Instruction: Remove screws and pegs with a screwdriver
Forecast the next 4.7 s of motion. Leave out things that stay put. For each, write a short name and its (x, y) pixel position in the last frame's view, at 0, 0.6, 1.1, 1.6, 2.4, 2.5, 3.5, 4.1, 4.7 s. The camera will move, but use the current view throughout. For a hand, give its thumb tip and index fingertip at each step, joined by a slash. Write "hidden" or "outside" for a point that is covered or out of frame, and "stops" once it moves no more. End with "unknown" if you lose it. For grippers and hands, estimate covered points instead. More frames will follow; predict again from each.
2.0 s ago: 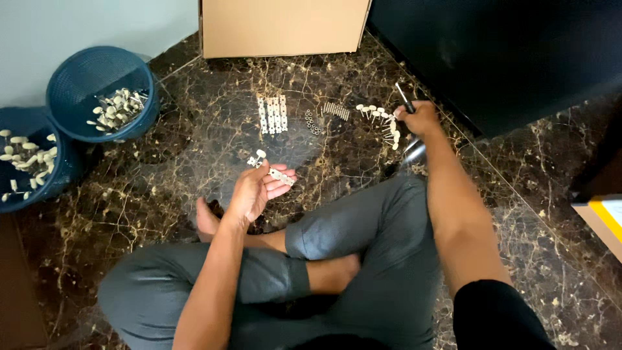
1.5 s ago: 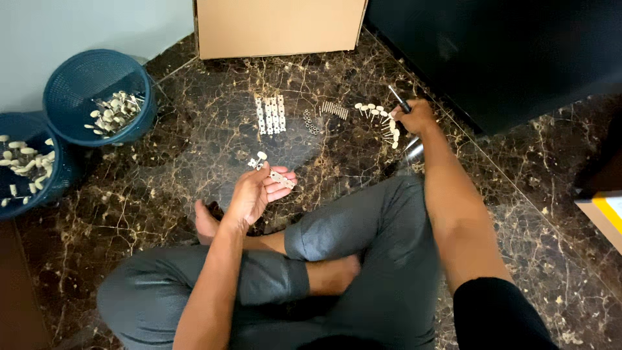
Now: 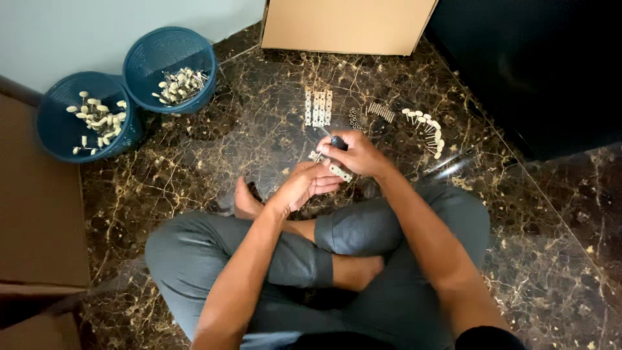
black-handled screwdriver: (335, 140) (332, 137) (330, 136) (321, 154) (323, 161) (323, 161) (329, 162) (327, 157) (326, 157)
metal tuner plate with white peg: (332, 167) (327, 159) (297, 149) (296, 148) (300, 154) (300, 154) (308, 157) stops
left hand: (329, 162)/(337, 167) (324, 159)/(324, 147) (301, 153)/(303, 142) (298, 151)/(301, 142) (300, 158)/(303, 148) (299, 159)/(304, 149) (308, 162)/(311, 154) stops
right hand: (323, 154)/(319, 153) (318, 144)/(316, 146) (330, 148)/(327, 135) (325, 160)/(325, 152) (327, 162)/(338, 171) (325, 164)/(341, 173) (328, 167)/(327, 160) (328, 162)/(337, 159) (327, 163)/(335, 161)

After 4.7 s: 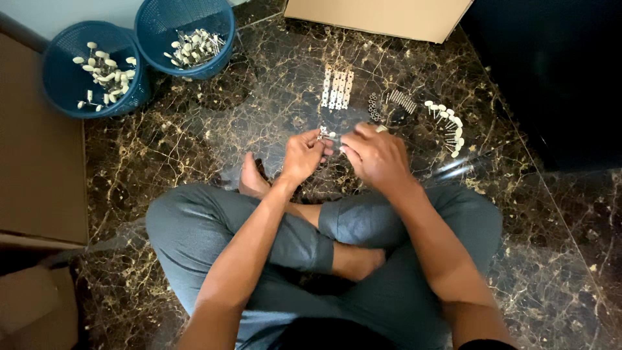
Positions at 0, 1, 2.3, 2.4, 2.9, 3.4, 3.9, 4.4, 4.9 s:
black-handled screwdriver: (342, 141) (339, 140) (341, 142) (341, 142) (339, 142) (339, 141) (338, 119) (339, 129) (339, 129)
right hand: (343, 147)/(351, 146) (347, 149)/(344, 149) (342, 148)/(353, 147) (346, 150)/(346, 146) (343, 148)/(349, 153) (344, 147)/(341, 142) (344, 135)/(341, 121) (329, 136)/(327, 141) (334, 139)/(333, 145)

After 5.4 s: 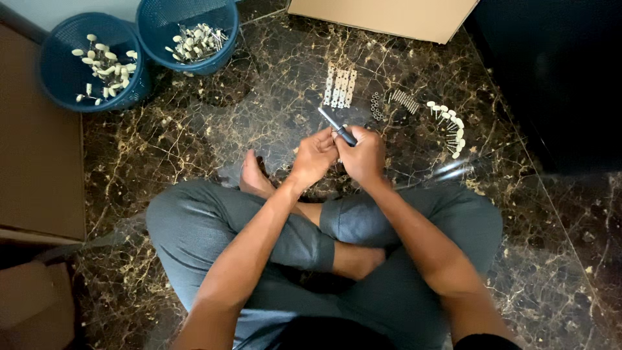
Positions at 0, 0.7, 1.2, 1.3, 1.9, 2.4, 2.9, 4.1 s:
black-handled screwdriver: (340, 129) (339, 132) (336, 134) (336, 134) (351, 120) (367, 122) (366, 111) (354, 120)
right hand: (339, 137)/(340, 138) (340, 137)/(342, 142) (341, 139)/(344, 139) (341, 139)/(344, 139) (345, 129)/(347, 136) (359, 129)/(362, 117) (356, 116)/(359, 112) (343, 121)/(352, 120)

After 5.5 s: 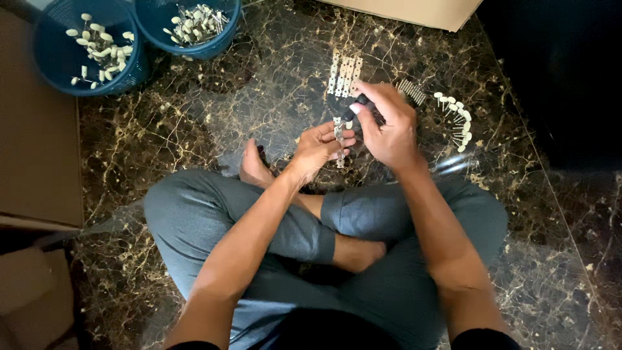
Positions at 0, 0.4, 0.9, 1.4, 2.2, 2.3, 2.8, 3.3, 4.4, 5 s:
black-handled screwdriver: (355, 107) (352, 111) (351, 112) (352, 112) (353, 112) (352, 113) (353, 115) (359, 110) (426, 107) (453, 70)
metal tuner plate with white peg: (339, 142) (339, 143) (338, 144) (338, 146) (338, 145) (338, 145) (338, 145) (337, 143) (327, 137) (327, 138)
left hand: (345, 145)/(346, 126) (344, 145)/(346, 126) (339, 140)/(345, 125) (337, 138)/(348, 131) (337, 135)/(348, 130) (336, 135)/(347, 129) (337, 129)/(344, 128) (337, 127)/(345, 126) (332, 122)/(334, 118) (333, 122)/(336, 121)
right hand: (356, 103)/(351, 84) (353, 106)/(349, 90) (350, 109)/(346, 93) (358, 105)/(348, 83) (356, 104)/(354, 87) (353, 106)/(352, 89) (355, 109)/(351, 96) (369, 102)/(367, 83) (420, 112)/(414, 106) (448, 73)/(440, 69)

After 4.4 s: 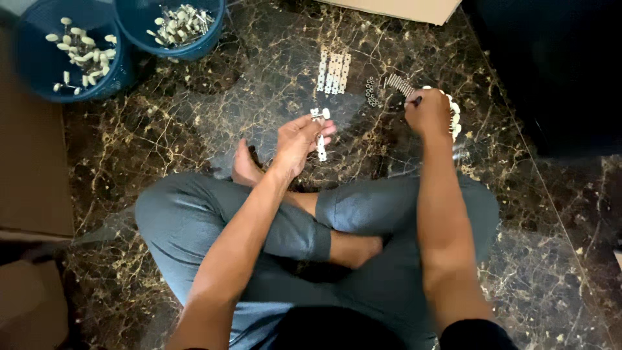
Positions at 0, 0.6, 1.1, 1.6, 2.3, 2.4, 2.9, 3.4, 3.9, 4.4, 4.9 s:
black-handled screwdriver: (416, 101) (441, 64) (433, 59) (423, 53) (379, 99) (367, 116) (366, 121) (363, 125) (360, 126) (360, 126) (355, 130)
right hand: (410, 106)/(403, 101) (436, 66)/(428, 63) (406, 43)/(405, 31) (398, 34)/(396, 35) (355, 103)/(349, 101) (340, 118)/(334, 117) (336, 118)/(335, 115) (333, 119)/(330, 117) stops

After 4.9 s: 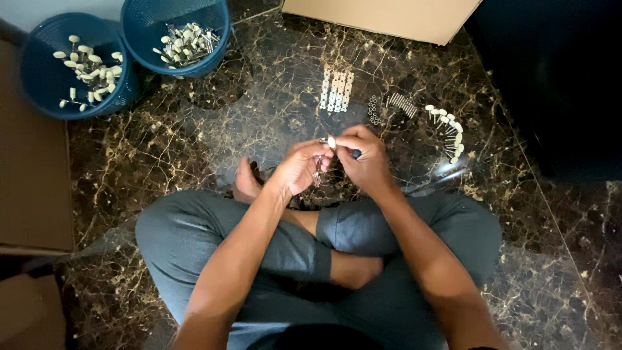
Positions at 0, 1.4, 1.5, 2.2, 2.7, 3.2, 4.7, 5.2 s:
black-handled screwdriver: (356, 154) (394, 123) (395, 123) (366, 147) (370, 152) (470, 97) hidden (418, 109)
metal tuner plate with white peg: (318, 163) (317, 159) (318, 159) (317, 158) (317, 158) (317, 160) (322, 159) (329, 153)
small metal screw: hidden hidden hidden (334, 143) (338, 140) (431, 102) (415, 117) hidden
left hand: (330, 146)/(330, 146) (327, 143)/(326, 143) (326, 143)/(326, 143) (319, 142)/(326, 141) (320, 142)/(332, 134) (320, 146)/(332, 136) (321, 148)/(330, 140) (327, 144)/(335, 132)
right hand: (335, 144)/(330, 138) (386, 129)/(382, 129) (388, 128)/(382, 130) (342, 144)/(340, 136) (345, 143)/(344, 137) (442, 97)/(435, 96) (422, 108)/(421, 117) (399, 101)/(393, 99)

